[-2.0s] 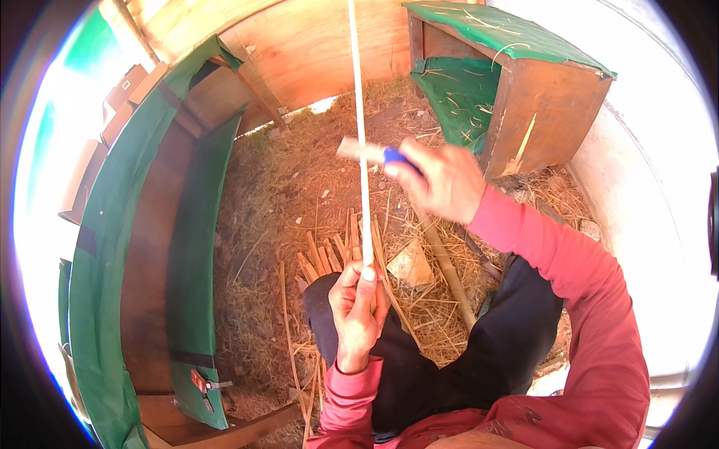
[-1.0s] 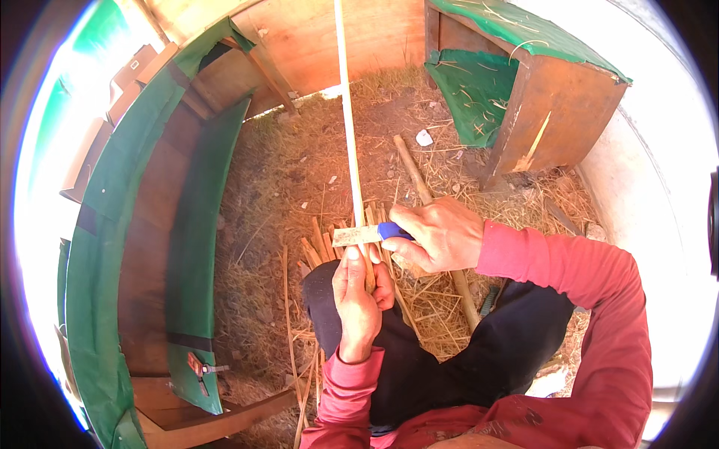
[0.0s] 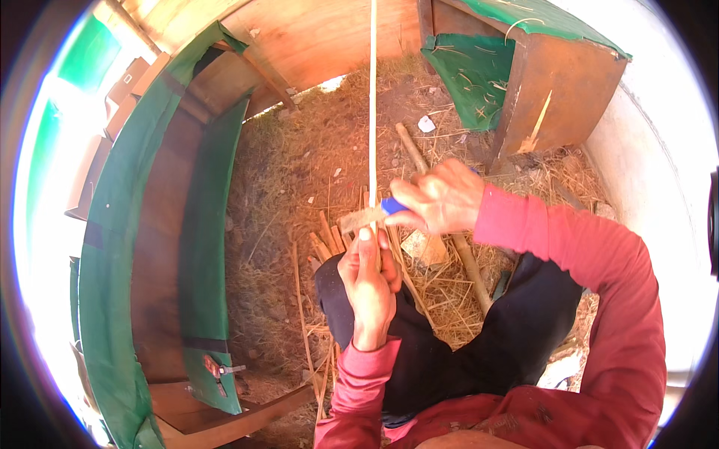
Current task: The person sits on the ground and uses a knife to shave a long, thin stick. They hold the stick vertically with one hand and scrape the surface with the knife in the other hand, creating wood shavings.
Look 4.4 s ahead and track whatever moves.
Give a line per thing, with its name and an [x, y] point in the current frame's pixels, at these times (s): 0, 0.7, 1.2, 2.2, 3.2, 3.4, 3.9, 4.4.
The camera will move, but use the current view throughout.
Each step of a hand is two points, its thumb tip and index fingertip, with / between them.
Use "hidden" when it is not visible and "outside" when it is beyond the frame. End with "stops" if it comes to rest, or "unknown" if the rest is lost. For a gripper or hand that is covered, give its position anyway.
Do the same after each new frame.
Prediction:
long thin wooden stick: [373, 132] [373, 132] [388, 137] [362, 125] [344, 134] [378, 131] [359, 127] [376, 116]
knife with blue handle: [386, 208] [399, 228] [481, 74] [457, 62] [428, 140] [402, 214] [438, 114] [435, 96]
left hand: [358, 231]/[385, 243] [377, 243]/[403, 249] [384, 263]/[407, 268] [353, 245]/[377, 260] [348, 236]/[377, 255] [369, 236]/[396, 248] [359, 234]/[387, 255] [362, 238]/[387, 268]
right hand: [394, 221]/[408, 194] [406, 246]/[421, 220] [457, 105]/[473, 107] [434, 92]/[455, 92] [428, 157]/[451, 149] [407, 228]/[430, 205] [436, 127]/[456, 123] [426, 122]/[449, 120]

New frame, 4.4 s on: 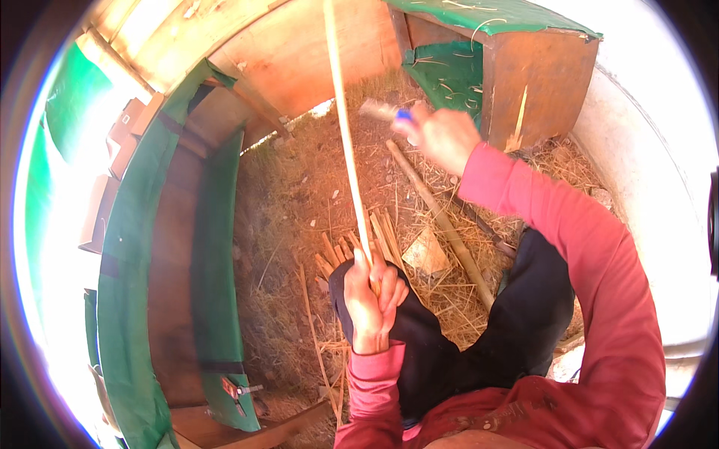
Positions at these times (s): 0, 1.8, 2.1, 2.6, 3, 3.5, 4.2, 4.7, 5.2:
long thin wooden stick: [347, 144] [328, 178] [353, 170] [346, 168] [347, 174] [341, 172] [354, 168] [344, 175] [338, 179]
knife with blue handle: [401, 116] [404, 120] [377, 197] [377, 233] [371, 219] [390, 220] [410, 131] [387, 246] [381, 238]
left hand: [348, 254]/[374, 278] [348, 265]/[395, 285] [370, 258]/[401, 254] [362, 254]/[388, 277] [354, 246]/[377, 273] [355, 259]/[379, 283] [358, 266]/[379, 296] [381, 266]/[395, 292] [387, 263]/[400, 271]
right hand: [396, 141]/[418, 136] [403, 132]/[422, 132] [376, 215]/[394, 207] [386, 250]/[400, 221] [383, 231]/[400, 203] [398, 228]/[412, 205] [412, 151]/[430, 143] [399, 259]/[413, 232] [394, 245]/[411, 221]

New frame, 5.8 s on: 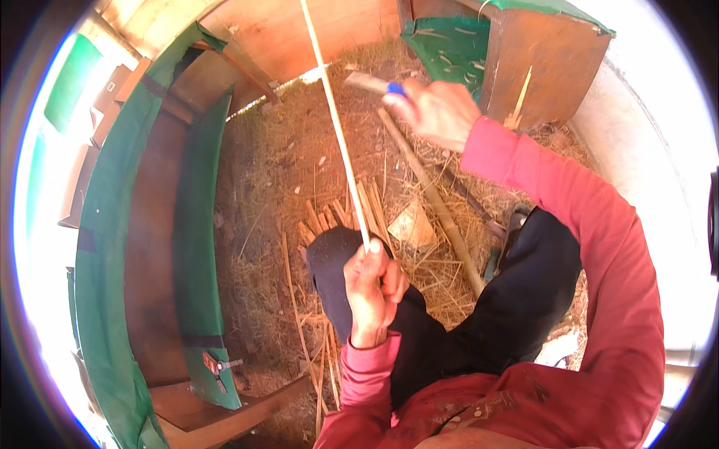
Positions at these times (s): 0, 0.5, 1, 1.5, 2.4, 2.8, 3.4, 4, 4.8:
long thin wooden stick: [342, 140] [339, 144] [340, 133] [335, 135] [342, 143] [329, 150] [327, 146] [329, 158] [331, 152]
knife with blue handle: [392, 89] [377, 158] [387, 204] [381, 158] [392, 124] [376, 218] [389, 137] [364, 209] [367, 207]
left hand: [370, 238]/[376, 268] [370, 244]/[383, 276] [344, 239]/[367, 281] [345, 242]/[377, 277] [344, 248]/[373, 280] [347, 248]/[379, 273] [341, 248]/[377, 249] [344, 237]/[371, 266] [332, 231]/[364, 270]
right hand: [390, 124]/[415, 118] [389, 161]/[411, 149] [396, 218]/[410, 192] [388, 181]/[409, 164] [387, 150]/[405, 139] [384, 232]/[394, 206] [390, 155]/[409, 147] [378, 221]/[388, 195] [376, 219]/[391, 199]

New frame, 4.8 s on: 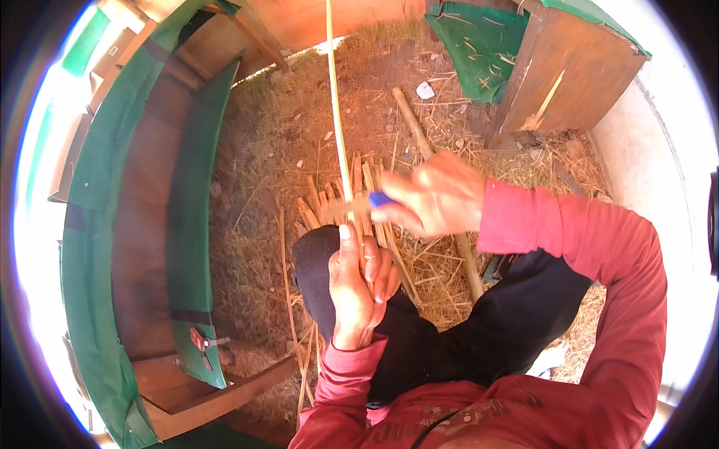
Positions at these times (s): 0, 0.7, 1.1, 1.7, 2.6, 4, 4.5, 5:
long thin wooden stick: [339, 135] [328, 152] [324, 150] [361, 179] [376, 202] [456, 188] [462, 190] [388, 183]
knife with blue handle: [374, 200] [362, 206] [350, 171] [389, 250] [437, 101] [490, 67] [485, 67] [406, 251]
left hand: [333, 225]/[365, 272] [341, 241]/[372, 257] [329, 224]/[354, 244] [367, 283]/[396, 301] [381, 316]/[406, 339] [435, 322]/[441, 334] [434, 317]/[439, 336] [401, 294]/[427, 310]
right hand: [384, 215]/[403, 193] [369, 220]/[383, 190] [359, 178]/[380, 153] [402, 259]/[412, 232] [433, 116]/[454, 111] [471, 75]/[468, 92] [461, 85]/[471, 94] [415, 273]/[432, 245]

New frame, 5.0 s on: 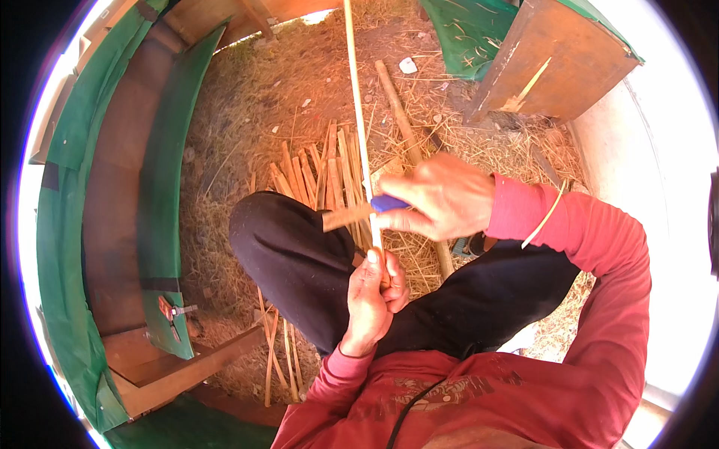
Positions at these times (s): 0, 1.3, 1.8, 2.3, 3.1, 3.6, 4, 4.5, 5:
long thin wooden stick: [362, 137] [348, 156] [335, 151] [333, 160] [357, 153] [312, 151] [341, 152] stops
knife with blue handle: [376, 204] [388, 238] [400, 181] [379, 158] [388, 118] [418, 98] [390, 246] [428, 98] [387, 244]
left hand: [369, 251]/[396, 269] [356, 256]/[373, 294] [350, 260]/[355, 301] [348, 260]/[351, 299] [365, 281]/[382, 321] [351, 263]/[391, 264] [361, 270]/[393, 276] [362, 276]/[383, 298] [345, 267]/[379, 293]
right hand: [384, 226]/[402, 201] [394, 256]/[411, 224] [399, 199]/[422, 177] [388, 165]/[404, 144] [386, 129]/[412, 115] [414, 121]/[436, 114] [398, 270]/[407, 230] [424, 132]/[451, 121] [389, 258]/[409, 227]

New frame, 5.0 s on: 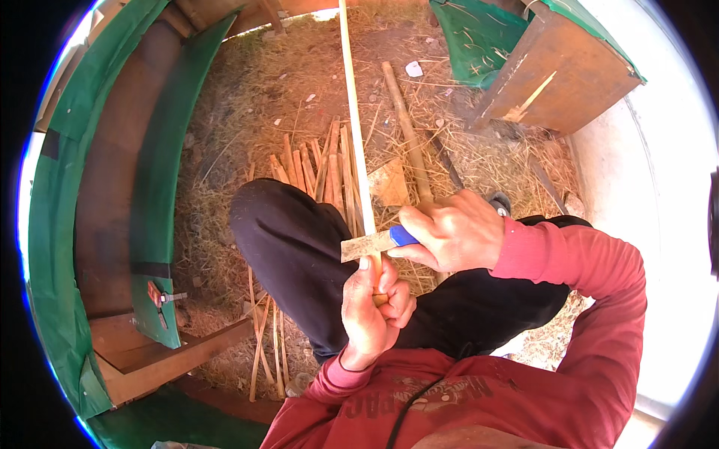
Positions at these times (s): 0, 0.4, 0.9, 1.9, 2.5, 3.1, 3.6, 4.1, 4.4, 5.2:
long thin wooden stick: [357, 144] [367, 139] [355, 148] [411, 143] [326, 141] [354, 140] [344, 132] [373, 147] [344, 140] [344, 132]
knife with blue handle: [395, 236] [453, 93] [390, 234] [460, 75] [404, 179] [383, 206] [380, 218] [470, 21] [389, 203] [378, 225]
left hand: [354, 256]/[386, 284] [358, 260]/[380, 292] [355, 250]/[381, 276] [388, 273]/[404, 294] [348, 253]/[373, 267] [354, 245]/[374, 272] [361, 249]/[385, 261] [368, 286]/[394, 314] [350, 261]/[376, 296] [348, 266]/[366, 307]
right hand: [397, 250]/[417, 220] [433, 122]/[457, 120] [394, 247]/[411, 214] [446, 93]/[470, 95] [408, 195]/[421, 188] [392, 220]/[410, 186] [393, 232]/[405, 198] [447, 48]/[463, 54] [395, 220]/[411, 193] [391, 242]/[404, 207]

